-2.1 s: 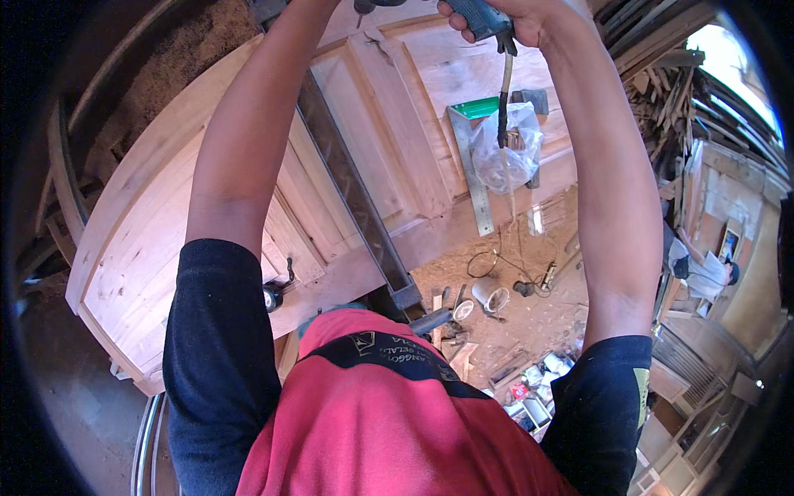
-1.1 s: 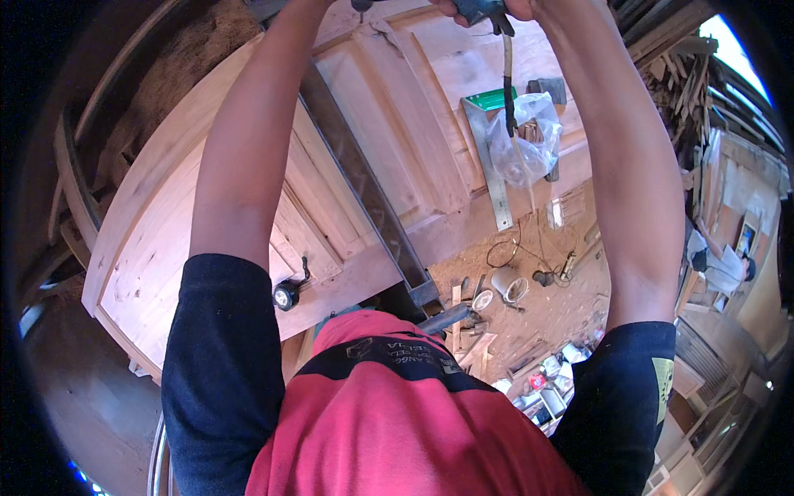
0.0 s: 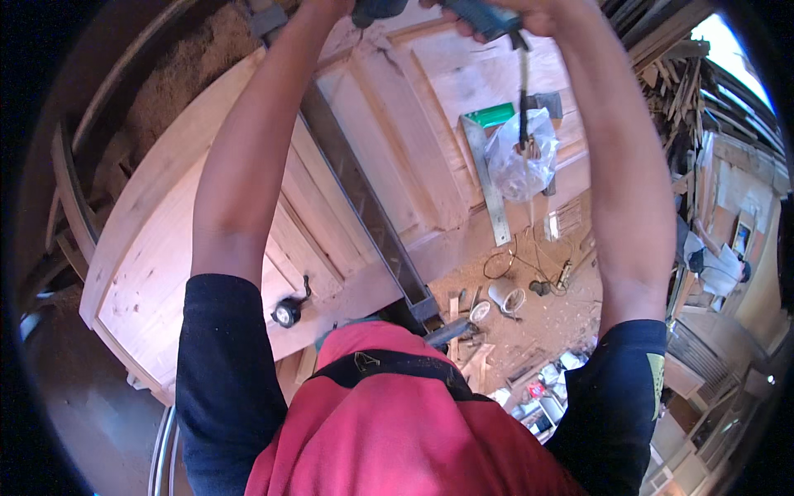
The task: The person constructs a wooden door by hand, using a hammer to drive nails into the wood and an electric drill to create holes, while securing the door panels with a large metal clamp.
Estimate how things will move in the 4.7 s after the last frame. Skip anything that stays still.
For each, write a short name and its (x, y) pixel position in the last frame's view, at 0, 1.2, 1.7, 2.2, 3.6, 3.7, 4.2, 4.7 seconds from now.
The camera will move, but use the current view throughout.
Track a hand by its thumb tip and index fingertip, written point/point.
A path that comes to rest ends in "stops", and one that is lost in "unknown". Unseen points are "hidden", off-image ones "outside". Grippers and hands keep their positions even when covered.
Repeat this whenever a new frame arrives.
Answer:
blue electric drill: (465, 11) (179, 125) (184, 125) (182, 127) (288, 136) (615, 377) (622, 212) (593, 141)
left hand: outside (100, 97)/(139, 77) (104, 101)/(138, 79) (113, 105)/(145, 83) unknown
right hand: outside/(434, 6) (123, 157)/(156, 154) (137, 155)/(167, 149) (139, 162)/(165, 154) (379, 378)/(386, 268) (560, 369)/(562, 285) (592, 243)/(612, 222) (570, 173)/(588, 147)

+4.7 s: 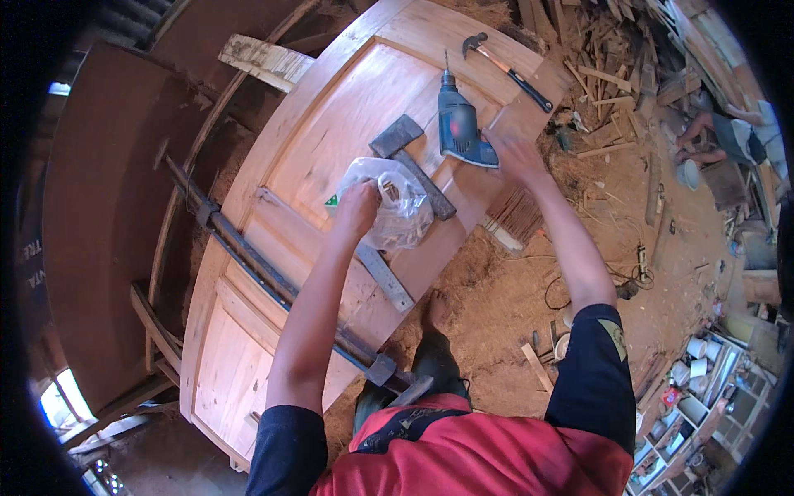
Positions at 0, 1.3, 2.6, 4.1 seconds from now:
claw hammer with orange and black handle: (505, 69) (500, 71) (324, 349) (334, 414)
bunch of small wooden pegs: hidden (348, 200) (335, 369) (318, 365)
left hand: (373, 195)/(378, 190) (339, 208)/(335, 194) (313, 360)/(323, 355) (320, 367)/(317, 360)
right hand: (493, 170)/(488, 130) (507, 115)/(518, 119) (329, 380)/(345, 377) (361, 428)/(371, 419)

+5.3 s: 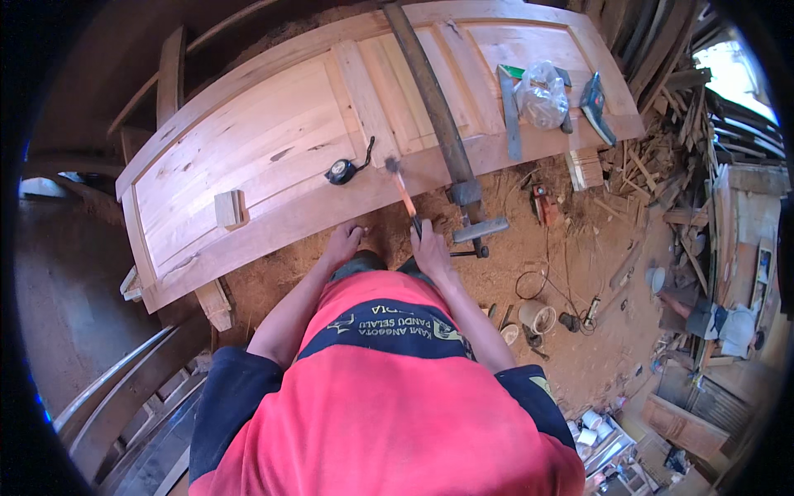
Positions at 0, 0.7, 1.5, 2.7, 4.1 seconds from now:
claw hammer with orange and black handle: (404, 195) (403, 186) (406, 192) (556, 211) (575, 192)
bunch of small wooden pegs: (362, 232) (354, 232) (354, 221) (484, 131) (436, 143)
left hand: (359, 227)/(361, 234) (359, 234)/(360, 235) (363, 223)/(359, 226) (492, 133)/(487, 130) (433, 141)/(440, 137)
right hand: (414, 231)/(423, 230) (411, 221)/(420, 225) (413, 221)/(422, 225) (537, 235)/(532, 243) (548, 191)/(542, 193)

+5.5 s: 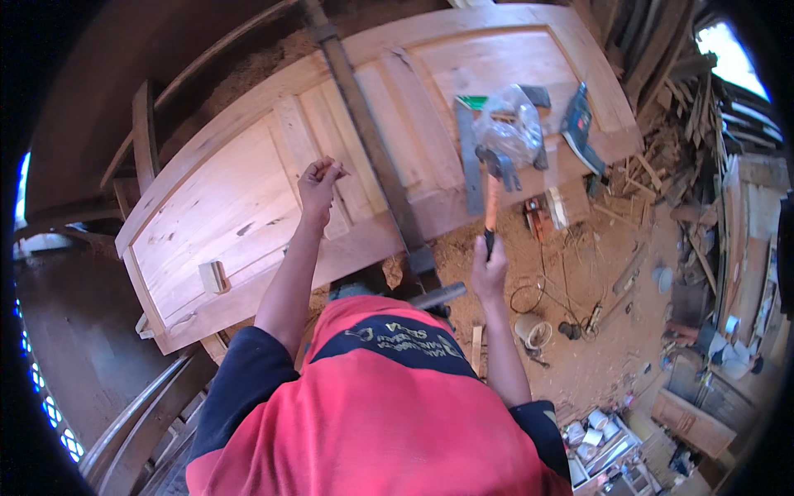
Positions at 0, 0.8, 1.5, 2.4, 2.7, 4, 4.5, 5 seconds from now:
claw hammer with orange and black handle: (491, 198) (342, 137) (299, 99) (298, 91) (286, 103) (301, 99) (301, 110) (437, 151)
bunch of small wooden pegs: (333, 170) (278, 100) (258, 144) (256, 146) (253, 146) (252, 142) (246, 138) (369, 45)
left hand: (334, 163)/(332, 160) (284, 98)/(281, 94) (264, 140)/(257, 136) (259, 141)/(256, 137) (256, 141)/(253, 135) (253, 141)/(249, 134) (249, 130)/(243, 124) (378, 43)/(380, 42)
right hand: (478, 238)/(481, 243) (345, 171)/(358, 172) (308, 127)/(321, 128) (299, 123)/(310, 122) (297, 137)/(310, 136) (310, 130)/(324, 133) (316, 137)/(331, 140) (420, 190)/(425, 197)

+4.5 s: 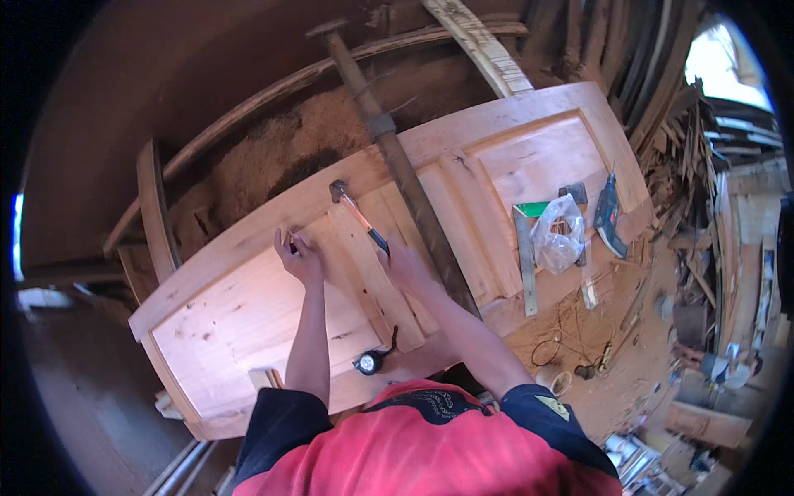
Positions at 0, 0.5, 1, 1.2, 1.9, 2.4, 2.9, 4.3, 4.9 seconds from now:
claw hammer with orange and black handle: (359, 218) (502, 266) (494, 253) (486, 227) (536, 186) (467, 175) (473, 158) (452, 232) (459, 245)
bunch of small wooden pegs: (293, 244) (423, 143) (435, 150) (438, 147) hidden hidden hidden hidden hidden
left hand: (296, 235)/(286, 227) (434, 142)/(433, 138) (437, 148)/(435, 142) (440, 151)/(436, 139) unknown
right hand: (381, 252)/(393, 252) (494, 307)/(493, 309) (487, 293)/(487, 302) (485, 268)/(485, 276) (484, 199)/(488, 197) (479, 206)/(485, 205) (470, 201)/(477, 202) (474, 257)/(469, 277) (466, 179)/(468, 179)

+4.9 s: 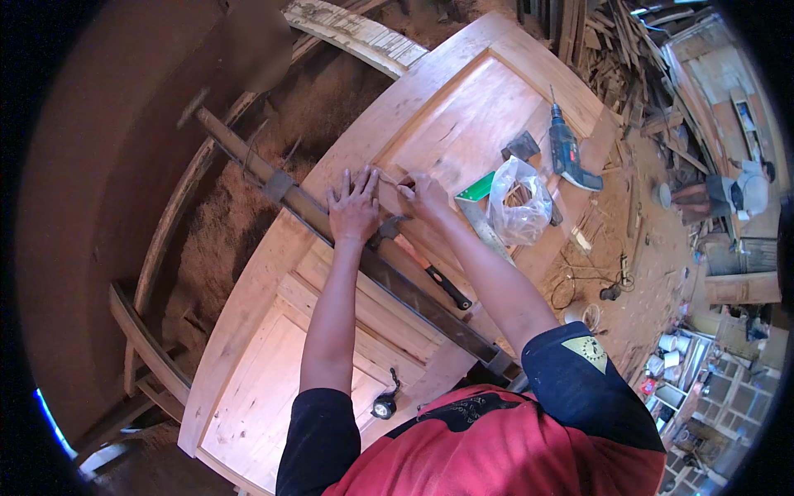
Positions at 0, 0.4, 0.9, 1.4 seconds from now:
right hand: (400, 189)/(403, 186) (403, 185)/(406, 182) (405, 191)/(402, 186) (414, 208)/(413, 192)

